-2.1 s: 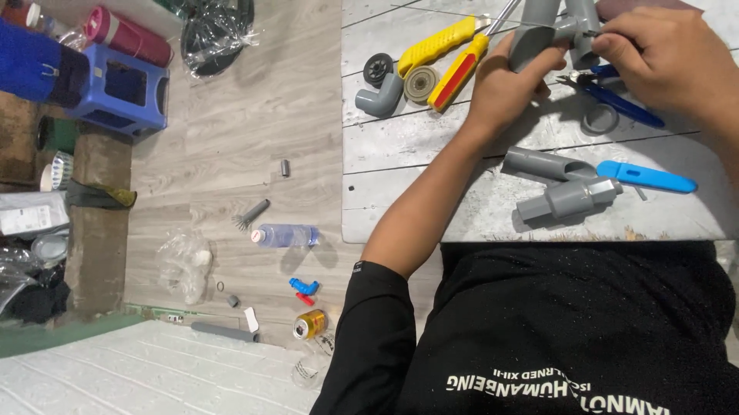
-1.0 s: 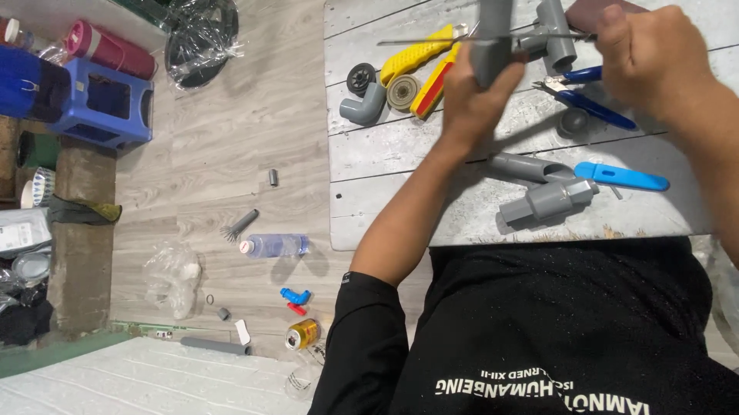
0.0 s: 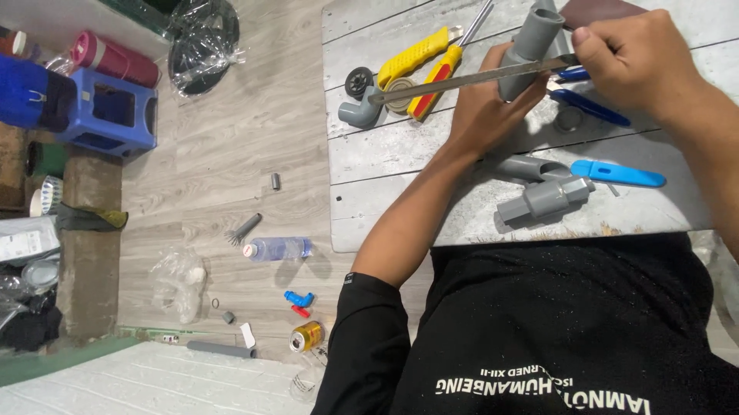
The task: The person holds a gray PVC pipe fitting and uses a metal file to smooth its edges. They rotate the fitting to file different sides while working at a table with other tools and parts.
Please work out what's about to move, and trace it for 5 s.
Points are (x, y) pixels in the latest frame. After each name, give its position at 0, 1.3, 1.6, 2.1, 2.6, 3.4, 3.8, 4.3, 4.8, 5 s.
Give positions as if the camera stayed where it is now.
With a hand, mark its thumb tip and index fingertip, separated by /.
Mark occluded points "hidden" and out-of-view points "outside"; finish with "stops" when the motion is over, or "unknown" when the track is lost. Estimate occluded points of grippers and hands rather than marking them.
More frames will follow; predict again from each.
gray PVC pipe fitting: (529, 54) (511, 47) (515, 49) (507, 44) (493, 43) (516, 49) (519, 52) (518, 50) (515, 49) (488, 43)
thin metal hacksaw blade: (473, 78) (479, 61) (479, 63) (476, 60) (485, 57) (474, 63) (476, 68) (475, 64) (479, 60) (486, 45)
left hand: (548, 84)/(528, 48) (537, 76)/(515, 46) (540, 75)/(521, 46) (537, 71)/(519, 50) (526, 64)/(504, 37) (536, 75)/(524, 52) (542, 82)/(522, 48) (539, 77)/(521, 52) (542, 78)/(522, 45) (523, 69)/(501, 59)
right hand: (580, 36)/(610, 66) (588, 27)/(622, 67) (589, 31)/(620, 66) (587, 30)/(620, 65) (601, 17)/(578, 21) (587, 19)/(576, 37) (584, 26)/(612, 70) (594, 20)/(606, 39) (590, 18)/(609, 60) (615, 12)/(588, 11)

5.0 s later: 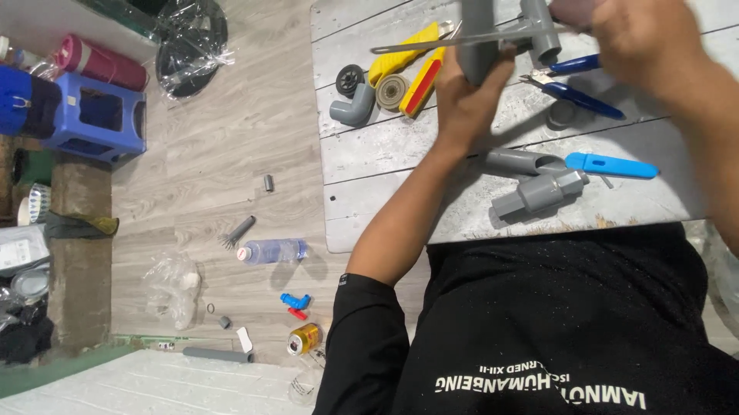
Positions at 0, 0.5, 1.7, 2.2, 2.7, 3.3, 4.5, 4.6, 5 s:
gray PVC pipe fitting: (478, 37) (509, 44) (469, 32) (472, 34) (491, 37) (518, 42) stops
thin metal hacksaw blade: (476, 39) (467, 63) (483, 31) (483, 36) (479, 44) (467, 65) stops
left hand: (514, 63)/(491, 53) (537, 74)/(519, 44) (506, 52)/(480, 43) (511, 53)/(477, 31) (525, 71)/(487, 23) (543, 70)/(531, 52) (545, 68)/(524, 41) (546, 70)/(525, 41) (545, 67)/(520, 37)
right hand: (604, 3)/(577, 4) (578, 13)/(597, 60) outside/(618, 16) outside/(631, 35) (611, 4)/(594, 26) (584, 12)/(575, 26) (584, 9)/(568, 9) stops

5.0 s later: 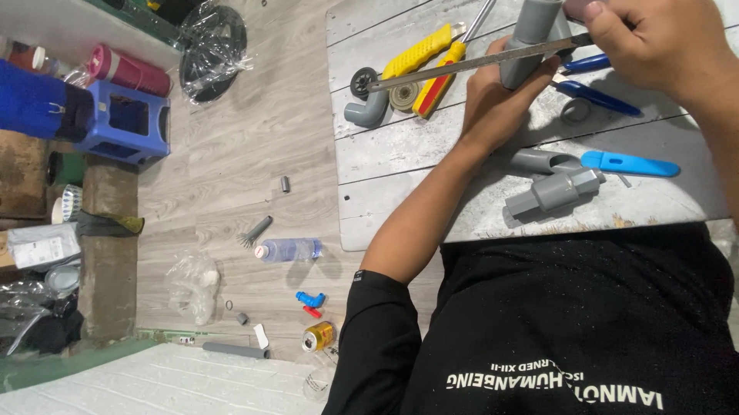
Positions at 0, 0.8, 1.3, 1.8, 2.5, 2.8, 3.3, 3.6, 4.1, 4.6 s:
gray PVC pipe fitting: (529, 41) (510, 46) (518, 53) (507, 45) (529, 54) (487, 40) (509, 46) (491, 37) (485, 35) (499, 41)
thin metal hacksaw blade: (479, 62) (465, 68) (480, 71) (511, 54) (505, 81) (527, 39) (525, 51) (518, 35) (520, 33) (505, 48)
left hand: (552, 67)/(529, 38) (539, 67)/(525, 49) (549, 78)/(529, 52) (538, 74)/(513, 38) (556, 82)/(536, 54) (524, 68)/(508, 58) (541, 80)/(524, 59) (524, 62)/(508, 57) (522, 59)/(505, 50) (532, 71)/(514, 51)
right hand: (592, 12)/(578, 12) (567, 50)/(580, 45) (580, 50)/(600, 54) (622, 9)/(633, 35) (611, 23)/(632, 50) outside/(669, 29) (622, 10)/(637, 26) outside/(667, 25) outside/(674, 22) (634, 5)/(649, 37)

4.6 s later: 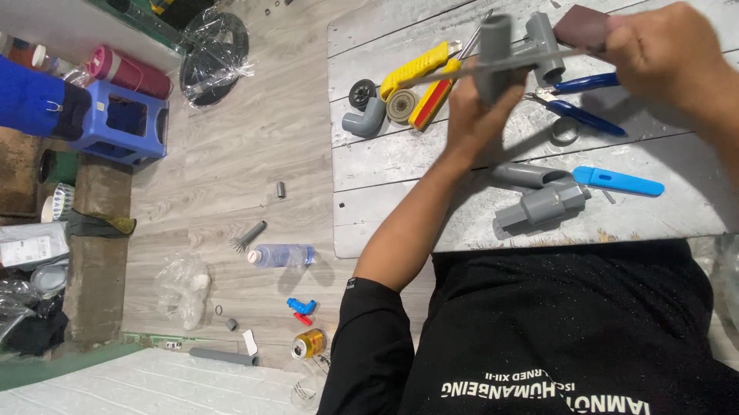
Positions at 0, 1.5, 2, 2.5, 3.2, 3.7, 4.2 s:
gray PVC pipe fitting: (493, 59) (504, 62) (509, 60) (492, 57) (501, 59) (479, 55) (484, 54)
thin metal hacksaw blade: (499, 66) (501, 69) (489, 75) (480, 67) (485, 70) (501, 58) (503, 56)
left hand: (524, 88)/(507, 68) (534, 89)/(518, 72) (538, 84)/(526, 73) (523, 80)/(504, 70) (528, 78)/(508, 65) (515, 80)/(499, 73) (518, 79)/(500, 77)
right hand: (620, 30)/(635, 61) (617, 34)/(633, 61) (607, 29)/(633, 65) (602, 32)/(633, 66) (600, 32)/(623, 68) (613, 24)/(627, 59) (618, 25)/(634, 62)

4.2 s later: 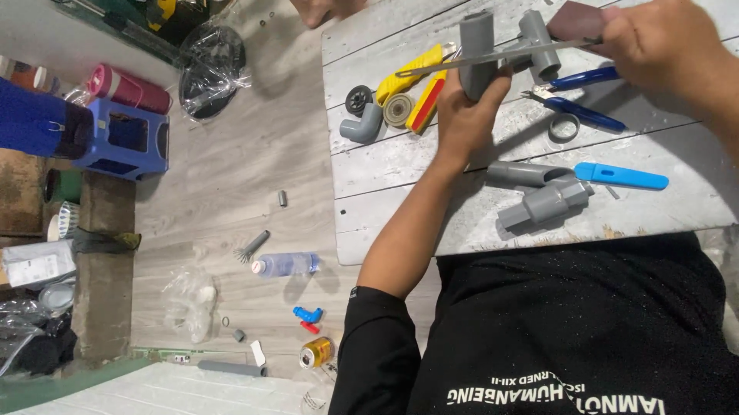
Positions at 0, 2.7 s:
left hand: (512, 79)/(494, 77) (521, 69)/(511, 71)

